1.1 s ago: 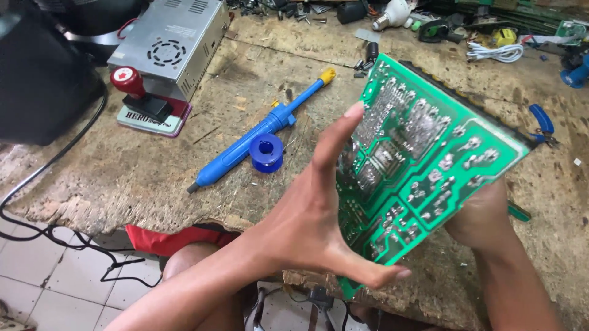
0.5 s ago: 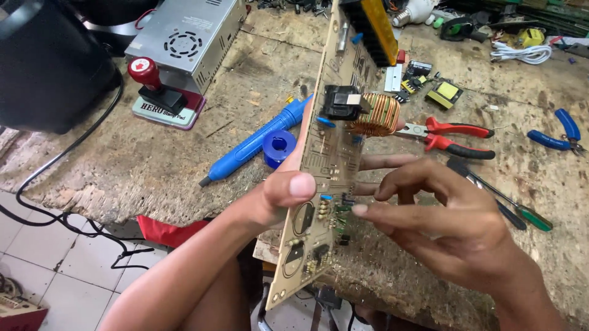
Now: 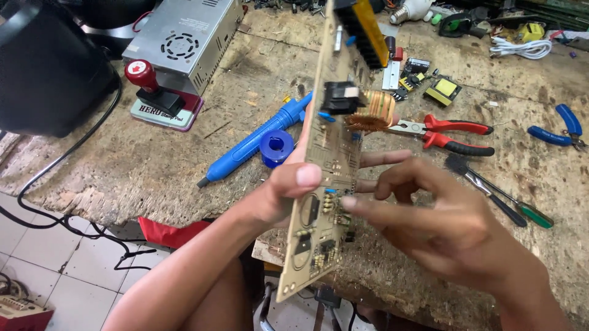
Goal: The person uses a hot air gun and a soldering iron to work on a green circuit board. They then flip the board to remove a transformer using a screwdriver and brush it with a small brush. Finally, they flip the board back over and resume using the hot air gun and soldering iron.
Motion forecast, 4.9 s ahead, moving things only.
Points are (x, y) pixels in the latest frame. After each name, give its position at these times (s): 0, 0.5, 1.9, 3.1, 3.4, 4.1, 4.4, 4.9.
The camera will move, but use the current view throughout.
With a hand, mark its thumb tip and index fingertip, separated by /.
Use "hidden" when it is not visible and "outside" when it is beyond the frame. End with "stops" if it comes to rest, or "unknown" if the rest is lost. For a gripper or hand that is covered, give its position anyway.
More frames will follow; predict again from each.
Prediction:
green circuit board: (331, 147) (368, 153) (349, 164) (346, 160) stops
blue desoldering pump: (264, 134) (264, 134) (264, 134) (264, 134) (262, 140) (244, 131) (210, 94) outside
left hand: (324, 172)/(379, 134) (378, 223)/(326, 71) (305, 128)/(281, 97) (246, 134)/(241, 130) (264, 154)/(253, 133) (261, 137)/(234, 101) (226, 103)/(210, 88) (297, 285)/(282, 287)
right hand: (373, 226)/(350, 206) (431, 192)/(418, 148) (381, 171)/(385, 172) (391, 155)/(392, 151) (398, 155)/(396, 150) (455, 132)/(453, 130) (463, 128)/(461, 126) outside

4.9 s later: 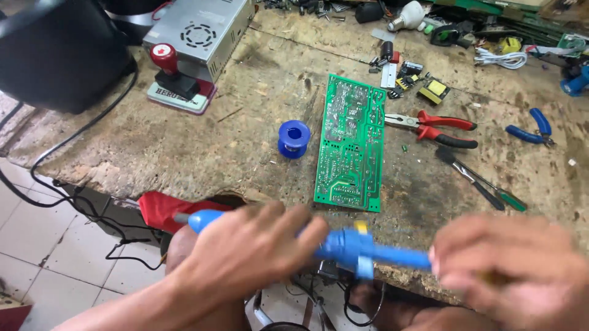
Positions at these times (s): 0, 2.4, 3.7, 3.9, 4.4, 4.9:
blue desoldering pump: (331, 244) (319, 77) (319, 86) (320, 87) (319, 88) (315, 89)
soldering iron: hidden (535, 90) (425, 163) stops
left hand: (316, 234)/(304, 234) (289, 63)/(334, 82) (307, 61)/(313, 60) (307, 62)/(313, 61) (306, 64)/(311, 63) (303, 66)/(310, 70)
right hand: (450, 279)/(454, 282) (536, 126)/(549, 111) (428, 160)/(435, 159) stops

